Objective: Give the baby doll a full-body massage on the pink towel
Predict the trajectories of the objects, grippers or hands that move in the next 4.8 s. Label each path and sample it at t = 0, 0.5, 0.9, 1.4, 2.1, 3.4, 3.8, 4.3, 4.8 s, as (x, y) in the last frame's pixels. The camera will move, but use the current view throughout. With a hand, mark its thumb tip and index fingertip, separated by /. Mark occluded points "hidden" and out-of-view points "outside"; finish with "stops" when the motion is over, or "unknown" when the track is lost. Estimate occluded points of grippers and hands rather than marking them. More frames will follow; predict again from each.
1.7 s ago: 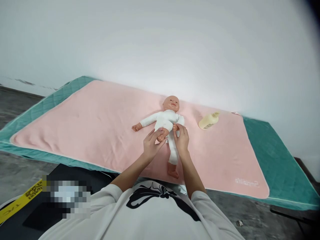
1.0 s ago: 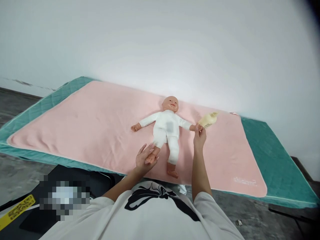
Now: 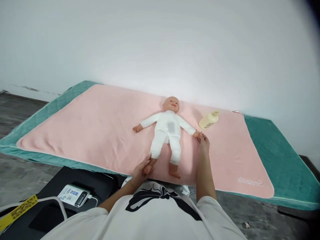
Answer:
left hand: (151, 168)/(150, 160) (160, 152)/(157, 144) (167, 143)/(164, 135) (167, 142)/(165, 135) (150, 166)/(150, 158) (144, 164)/(140, 155) (149, 152)/(145, 143) (163, 143)/(163, 136) (164, 144)/(164, 140)
right hand: (201, 133)/(201, 134) (189, 131)/(191, 125) (178, 133)/(175, 127) (178, 133)/(176, 127) (200, 133)/(201, 132) (199, 132)/(202, 130) (194, 129)/(195, 123) (175, 134)/(171, 128) (176, 134)/(173, 129)

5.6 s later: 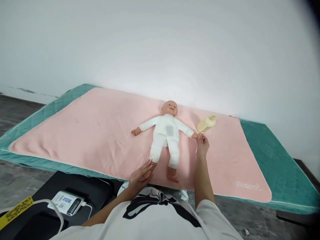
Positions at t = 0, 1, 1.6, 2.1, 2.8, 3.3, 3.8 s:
left hand: (152, 174)/(152, 166) (150, 167)/(149, 161) (165, 148)/(164, 142) (167, 148)/(167, 141) (159, 171)/(162, 165) (151, 178)/(155, 173) (150, 178)/(153, 172)
right hand: (199, 136)/(201, 134) (199, 135)/(201, 133) (177, 138)/(175, 132) (177, 139)/(175, 132) (198, 134)/(200, 132) (198, 137)/(198, 136) unknown

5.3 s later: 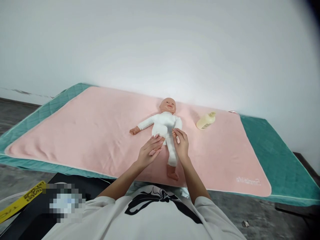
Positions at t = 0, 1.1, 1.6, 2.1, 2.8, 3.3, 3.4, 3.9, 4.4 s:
left hand: (160, 149)/(162, 143) (145, 177)/(149, 171) (147, 173)/(150, 168) (152, 158)/(154, 150) (157, 143)/(155, 133) (146, 153)/(141, 139) (146, 160)/(142, 146) (148, 176)/(146, 164) (149, 173)/(145, 161)
right hand: (176, 136)/(174, 129) (199, 133)/(200, 133) (199, 132)/(201, 131) (180, 135)/(179, 129) (172, 137)/(169, 133) (191, 132)/(193, 127) (195, 132)/(198, 128) (197, 134)/(200, 133) (198, 133)/(199, 132)

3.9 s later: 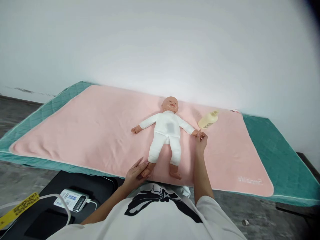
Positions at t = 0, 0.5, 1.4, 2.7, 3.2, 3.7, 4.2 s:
left hand: (149, 175)/(148, 163) (150, 172)/(146, 159) (162, 145)/(160, 132) (156, 172)/(156, 159) (149, 176)/(150, 162) (143, 169)/(146, 156) (152, 155)/(155, 144)
right hand: (199, 133)/(202, 132) (200, 133)/(201, 132) (174, 136)/(173, 129) (200, 133)/(202, 131) (199, 135)/(203, 133) (204, 146)/(208, 144) (182, 172)/(185, 164)

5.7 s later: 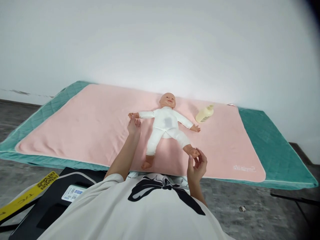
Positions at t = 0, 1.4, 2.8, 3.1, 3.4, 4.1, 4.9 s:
left hand: (133, 115)/(135, 116) (153, 121)/(149, 116) (134, 116)/(132, 116) (145, 116)/(142, 111) (157, 121)/(155, 114) (162, 128)/(164, 122) (132, 113)/(133, 113)
right hand: (191, 156)/(198, 150) (182, 142)/(188, 135) (181, 166)/(185, 160) (188, 153)/(196, 149) (184, 143)/(192, 137) (181, 136)/(188, 130) (186, 146)/(196, 140)

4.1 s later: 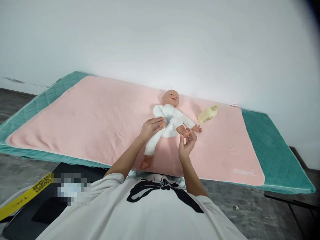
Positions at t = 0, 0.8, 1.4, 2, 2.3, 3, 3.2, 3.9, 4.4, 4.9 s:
left hand: (163, 127)/(165, 121) (132, 110)/(133, 110) (129, 114)/(132, 114) (134, 114)/(134, 115) (139, 114)/(137, 111) (161, 128)/(162, 122) (162, 129)/(163, 123) (155, 123)/(154, 115) (134, 109)/(135, 108) (129, 114)/(131, 114)
right hand: (182, 137)/(190, 131) (187, 148)/(198, 142) (180, 166)/(185, 157) (178, 164)/(184, 154) (183, 161)/(190, 152) (182, 138)/(188, 130) (181, 136)/(187, 128) (186, 148)/(193, 140) (183, 164)/(188, 155) (177, 166)/(179, 157)

